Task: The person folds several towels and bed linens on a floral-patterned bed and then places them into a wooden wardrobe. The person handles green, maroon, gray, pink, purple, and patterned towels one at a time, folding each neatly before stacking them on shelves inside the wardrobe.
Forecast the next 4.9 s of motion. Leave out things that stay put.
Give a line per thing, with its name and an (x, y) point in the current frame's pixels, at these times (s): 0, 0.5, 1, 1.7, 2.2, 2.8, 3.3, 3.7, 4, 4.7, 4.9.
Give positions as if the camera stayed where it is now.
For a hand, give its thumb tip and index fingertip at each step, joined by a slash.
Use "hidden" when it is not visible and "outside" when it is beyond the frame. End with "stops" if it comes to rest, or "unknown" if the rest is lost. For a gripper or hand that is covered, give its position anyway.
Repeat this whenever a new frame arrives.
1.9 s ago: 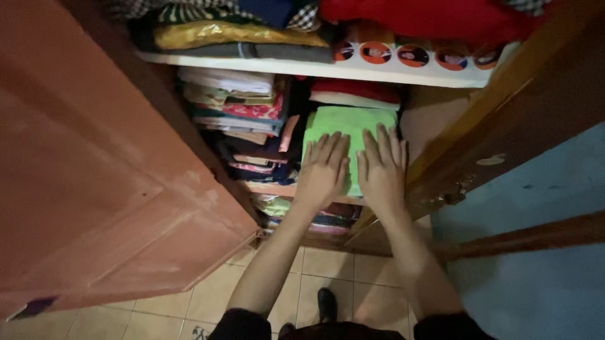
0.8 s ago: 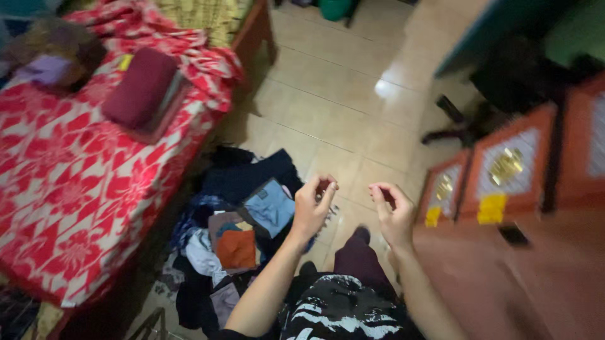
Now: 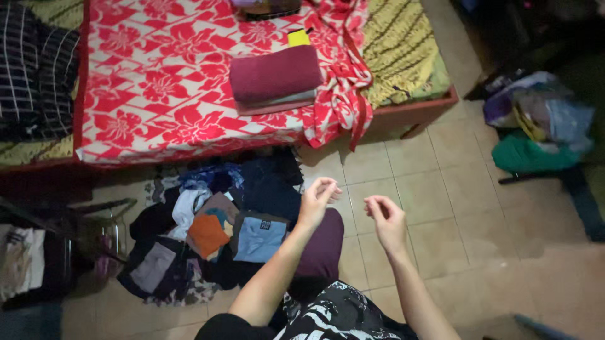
maroon towel: (275, 74) (275, 74) (280, 87) (307, 68) (328, 86) (333, 219) (319, 305) outside outside outside outside
left hand: (332, 184)/(334, 183) (289, 124)/(290, 126) (282, 110)/(276, 119) (301, 105)/(287, 99) (333, 127)/(310, 115) (365, 227)/(322, 228) (319, 302)/(291, 297) outside outside outside outside
right hand: (370, 201)/(365, 201) (322, 124)/(320, 125) (321, 110)/(320, 110) (312, 71)/(303, 73) (317, 88)/(271, 97) (281, 215)/(253, 230) (255, 303)/(248, 316) outside outside outside outside

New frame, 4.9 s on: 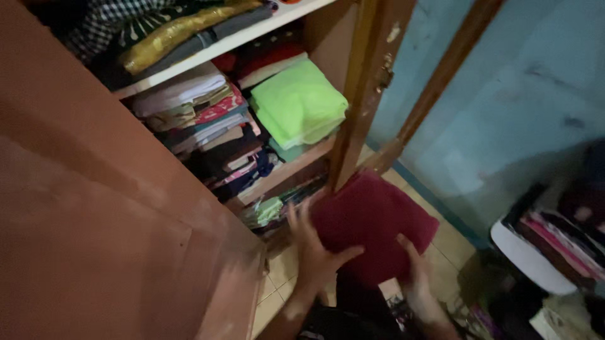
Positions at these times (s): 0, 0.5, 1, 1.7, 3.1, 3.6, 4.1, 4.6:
maroon towel: (372, 227) (344, 181) (284, 125) (284, 145) (277, 122) (290, 136) (290, 136) hidden
left hand: (355, 244)/(317, 205) (327, 196)/(300, 171) (256, 106)/(229, 98) (277, 112)/(265, 102) (303, 145)/(283, 95) (308, 155)/(287, 122) outside outside
right hand: (401, 242)/(398, 235) (382, 187)/(379, 153) (304, 91)/(314, 96) (281, 108)/(279, 101) (288, 103)/(287, 83) (301, 126)/(301, 106) outside outside

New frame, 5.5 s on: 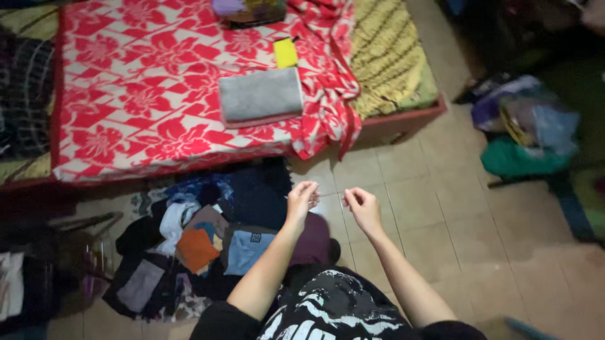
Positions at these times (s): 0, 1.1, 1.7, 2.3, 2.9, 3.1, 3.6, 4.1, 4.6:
gray towel: (261, 94) (263, 101) (318, 76) (351, 74) (344, 137) (325, 190) (295, 314) outside outside
left hand: (313, 185)/(315, 186) (265, 113)/(260, 119) (313, 96)/(296, 78) (347, 87)/(323, 86) (343, 160)/(312, 163) (311, 215)/(297, 240) outside outside outside
right hand: (346, 190)/(343, 198) (326, 113)/(326, 116) (312, 57)/(295, 9) (336, 58)/(307, 57) (293, 127)/(304, 152) (271, 164)/(282, 194) (244, 295)/(262, 323) outside outside

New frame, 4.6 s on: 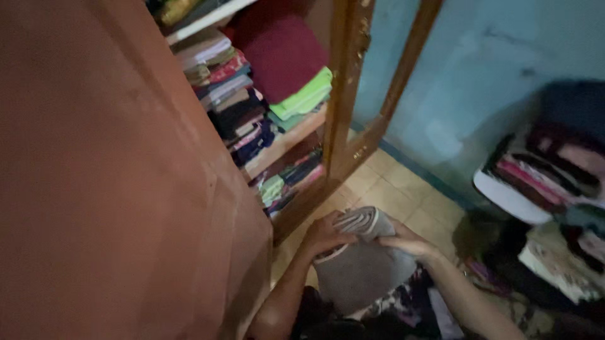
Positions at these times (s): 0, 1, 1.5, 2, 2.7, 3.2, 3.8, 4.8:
gray towel: (363, 260) (289, 45) (293, 42) (292, 34) (287, 46) hidden hidden hidden
left hand: (355, 237)/(346, 211) (243, 12)/(237, 17) (296, 25)/(261, 10) (295, 36)/(255, 17) (285, 126)/(284, 128) outside outside outside
right hand: (379, 241)/(371, 216) outside outside/(307, 3) (317, 7)/outside (313, 96)/(311, 98) (232, 288)/(232, 292) outside outside

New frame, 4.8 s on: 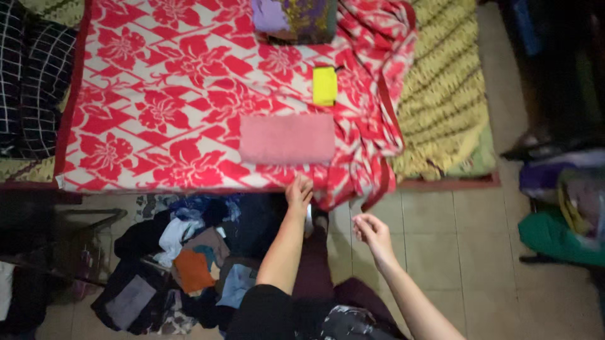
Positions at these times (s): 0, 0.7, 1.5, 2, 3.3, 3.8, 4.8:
pink towel: (287, 138) (292, 138) (398, 170) (466, 216) outside outside outside
left hand: (297, 171)/(299, 171) (287, 150)/(284, 152) (378, 208)/(371, 144) (429, 241)/(445, 201) outside outside outside
right hand: (358, 216)/(353, 217) (350, 173)/(348, 172) (401, 151)/(384, 111) (453, 174)/(406, 166) outside outside outside

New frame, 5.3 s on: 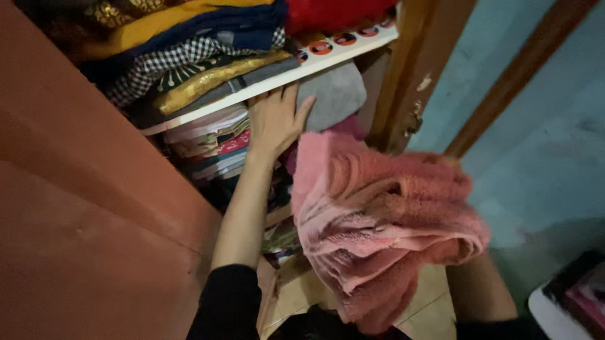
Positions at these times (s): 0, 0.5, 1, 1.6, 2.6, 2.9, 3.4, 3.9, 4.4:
pink towel: (383, 227) (326, 193) (300, 161) (317, 163) (309, 143) (317, 147) (318, 125) (310, 118) (296, 125)
left hand: (308, 107)/(294, 86) (292, 162)/(295, 154) (273, 171)/(274, 161) (324, 176)/(308, 132) (315, 159)/(298, 123) (313, 158)/(300, 124) (311, 133)/(284, 102) (298, 133)/(260, 121) (255, 250)/(255, 248)
right hand: (401, 223)/(396, 187) (351, 162)/(339, 131) (328, 121)/(318, 110) (342, 145)/(331, 132) (341, 107)/(334, 103) (335, 111)/(327, 109) (339, 93)/(331, 93) (344, 120)/(343, 110) (314, 204)/(304, 203)

